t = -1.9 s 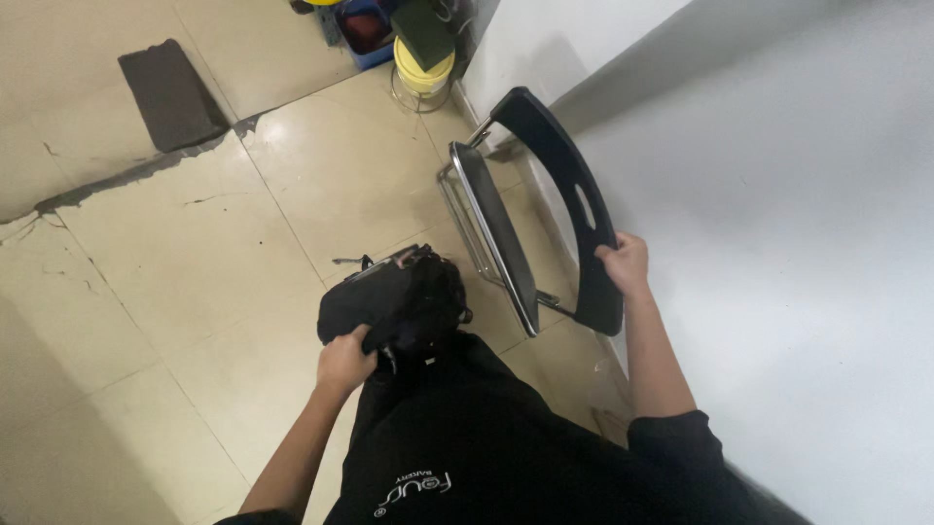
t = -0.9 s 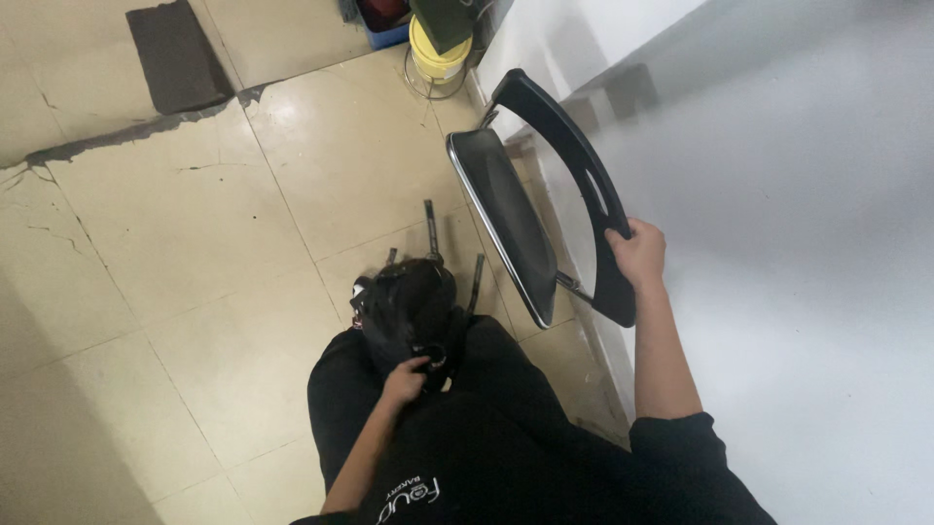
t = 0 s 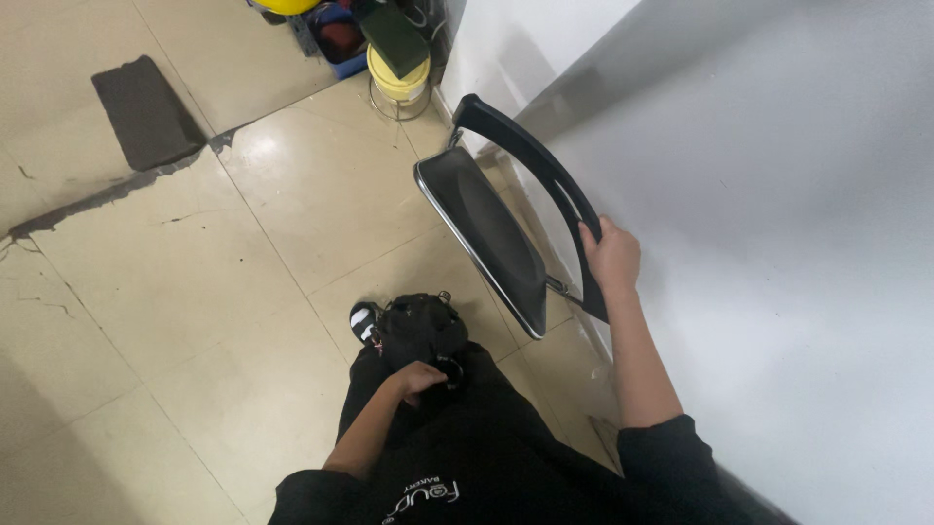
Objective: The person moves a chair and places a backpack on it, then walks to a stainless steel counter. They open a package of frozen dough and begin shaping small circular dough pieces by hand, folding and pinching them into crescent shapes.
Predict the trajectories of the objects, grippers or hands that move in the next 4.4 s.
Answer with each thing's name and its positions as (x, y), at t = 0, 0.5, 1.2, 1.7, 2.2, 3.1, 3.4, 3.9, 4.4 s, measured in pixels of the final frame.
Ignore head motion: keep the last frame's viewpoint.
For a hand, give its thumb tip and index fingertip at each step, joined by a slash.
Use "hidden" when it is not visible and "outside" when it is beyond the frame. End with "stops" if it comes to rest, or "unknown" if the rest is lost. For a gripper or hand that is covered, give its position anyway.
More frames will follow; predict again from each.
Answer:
black folding chair: (508, 222) (495, 229) (445, 211) (459, 206) (472, 207) (443, 201) (417, 193) (425, 181) (438, 180)
black backpack: (422, 335) (402, 336) stops
left hand: (462, 372)/(460, 374) (487, 238)/(486, 236) (425, 223)/(409, 211) (449, 188)/(450, 190) (458, 243)/(461, 258) (409, 235)/(424, 238) (315, 234)/(353, 224) (421, 321)/(380, 312) (405, 375)/(380, 366)
right hand: (573, 211)/(592, 211) (564, 216)/(578, 219) (508, 195)/(521, 201) (527, 204)/(539, 209) (533, 229)/(537, 240) (547, 225)/(554, 240) (532, 207)/(536, 219) (530, 164)/(546, 172) (529, 147)/(555, 151)

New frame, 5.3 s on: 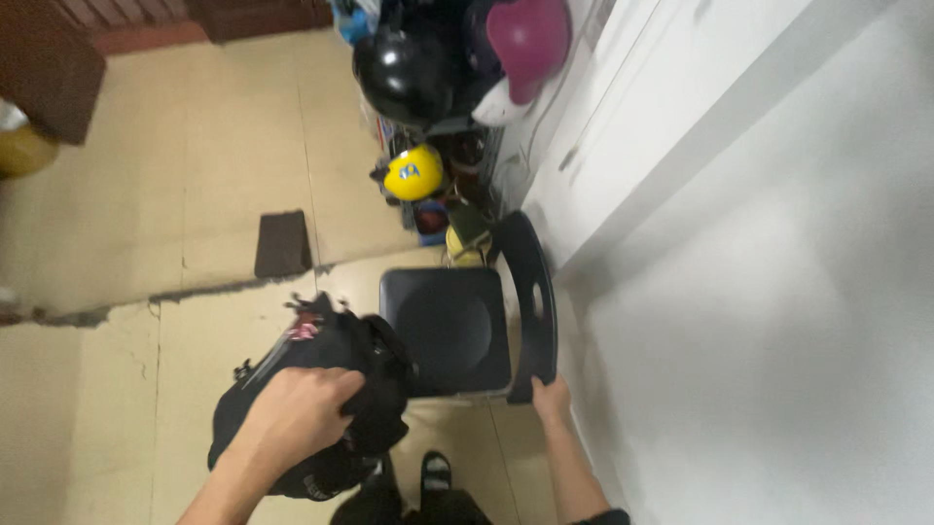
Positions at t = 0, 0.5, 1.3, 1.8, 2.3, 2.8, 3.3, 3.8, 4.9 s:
black folding chair: (474, 324) (463, 368) (463, 368) (463, 368) hidden hidden hidden hidden hidden
black backpack: (314, 401) (479, 336) (476, 334) (456, 323) hidden hidden hidden hidden hidden
left hand: (345, 415)/(343, 391) (517, 348)/(518, 305) (327, 463)/(322, 460) outside outside outside outside outside unknown
right hand: (524, 358)/(555, 343) (566, 369)/(585, 364) (429, 378)/(433, 365) (352, 435)/(362, 434) (87, 458)/(107, 450) outside outside outside outside

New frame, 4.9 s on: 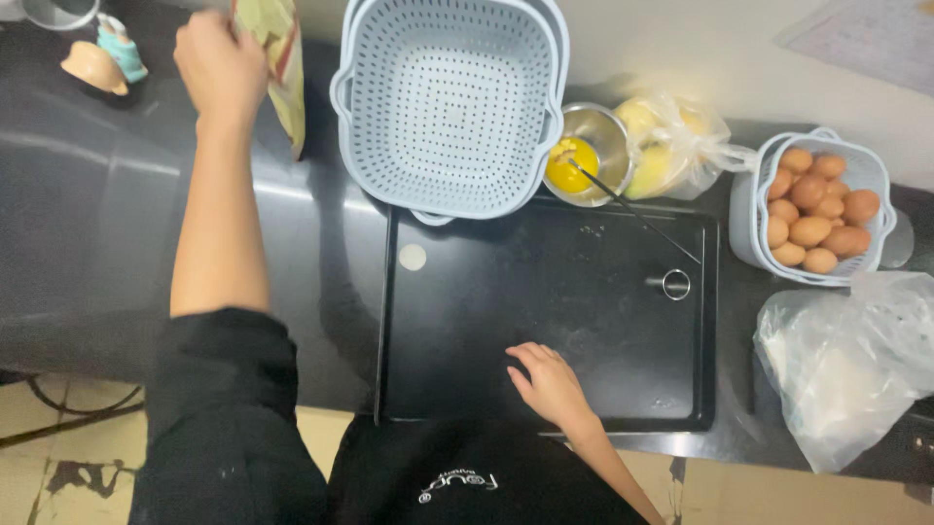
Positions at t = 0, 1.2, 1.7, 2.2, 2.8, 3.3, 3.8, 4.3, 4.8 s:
frozen dough package: (273, 61) (384, 306) (390, 304) (383, 303) (375, 314) stops
stack of round dough pieces: hidden hidden (391, 337) (386, 335) (395, 349) (505, 339) (580, 355) (589, 365) (594, 370)
left hand: (232, 25)/(235, 9) (339, 335)/(333, 315) (360, 341)/(357, 339) (360, 344)/(347, 351) (379, 355)/(378, 343) (496, 358)/(498, 341) (577, 386)/(575, 372) (590, 399)/(588, 388) (595, 405)/(592, 395)
right hand: (509, 370)/(508, 352) (322, 335)/(308, 297) (361, 318)/(344, 291) (370, 332)/(347, 304) (418, 341)/(401, 321) (515, 353)/(520, 343) (586, 375)/(590, 365) (597, 388)/(599, 378) (604, 394)/(606, 384)

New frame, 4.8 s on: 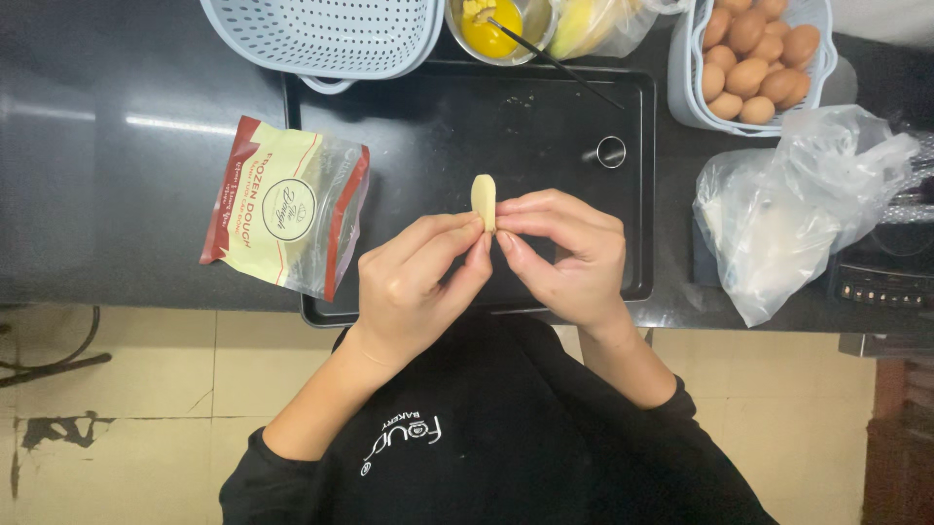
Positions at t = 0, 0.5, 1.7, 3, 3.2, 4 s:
stack of round dough pieces: (483, 203) (490, 201) (421, 192) (479, 222) stops
thin round dough slice: hidden hidden (511, 190) hidden hidden (477, 199)
left hand: (485, 237)/(478, 225) (490, 238)/(481, 217) (405, 199)/(420, 161) (482, 262)/(474, 233) (483, 262)/(474, 234) (478, 261)/(471, 223)
right hand: (501, 233)/(499, 218) (505, 231)/(508, 221) (531, 195)/(524, 196) (504, 258)/(500, 239) (506, 255)/(501, 238) (495, 254)/(498, 244)

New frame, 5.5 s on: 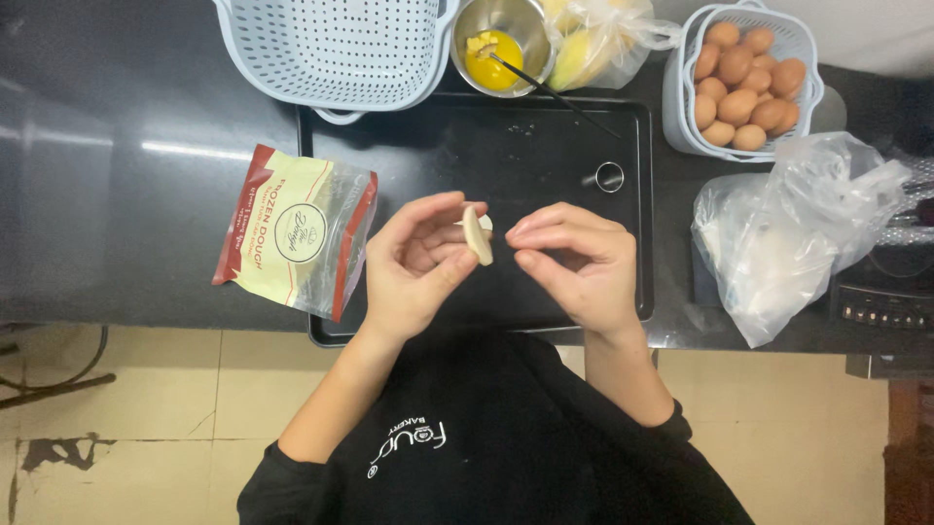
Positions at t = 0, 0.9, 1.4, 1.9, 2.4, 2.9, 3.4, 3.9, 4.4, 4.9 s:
stack of round dough pieces: (477, 235) (483, 241) (478, 244) (475, 244) (474, 241) (447, 251) (469, 233) stops
thin round dough slice: hidden hidden hidden hidden hidden (512, 217) (477, 240) (439, 264) stops
left hand: (467, 257)/(458, 203) (480, 277)/(478, 257) (476, 280)/(472, 262) (479, 280)/(467, 261) (476, 273)/(468, 256) (435, 260)/(428, 259) (469, 259)/(459, 248) (475, 262)/(474, 245) stops
right hand: (514, 254)/(514, 239) (503, 274)/(501, 257) (500, 274)/(497, 261) (492, 275)/(492, 260) (489, 268)/(492, 239) (533, 211)/(530, 209) (489, 267)/(493, 251) (495, 255)/(491, 240) stops

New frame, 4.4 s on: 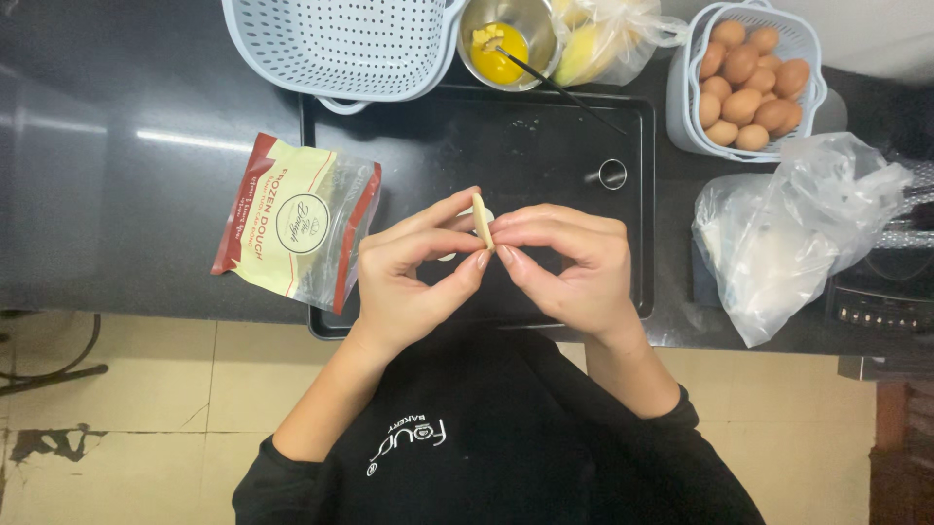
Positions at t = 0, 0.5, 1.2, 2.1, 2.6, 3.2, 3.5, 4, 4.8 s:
stack of round dough pieces: (483, 222) (481, 222) (479, 228) (464, 255) (443, 224) (483, 221) (481, 222) (482, 223) (485, 229)
thin round dough slice: hidden hidden hidden (498, 232) (513, 218) (434, 268) stops
left hand: (483, 257)/(481, 238) (483, 257)/(478, 242) (478, 259)/(475, 244) (442, 262)/(455, 199) (429, 241)/(447, 185) (482, 256)/(481, 234) (479, 256)/(480, 237) (480, 260)/(480, 241) (482, 264)/(482, 246)
right hand: (503, 248)/(497, 232) (502, 253)/(496, 239) (497, 250)/(497, 240) (524, 217)/(515, 216) (536, 214)/(534, 206) (502, 252)/(497, 236) (502, 249)/(497, 235) (500, 253)/(496, 239) (503, 257)/(497, 240)

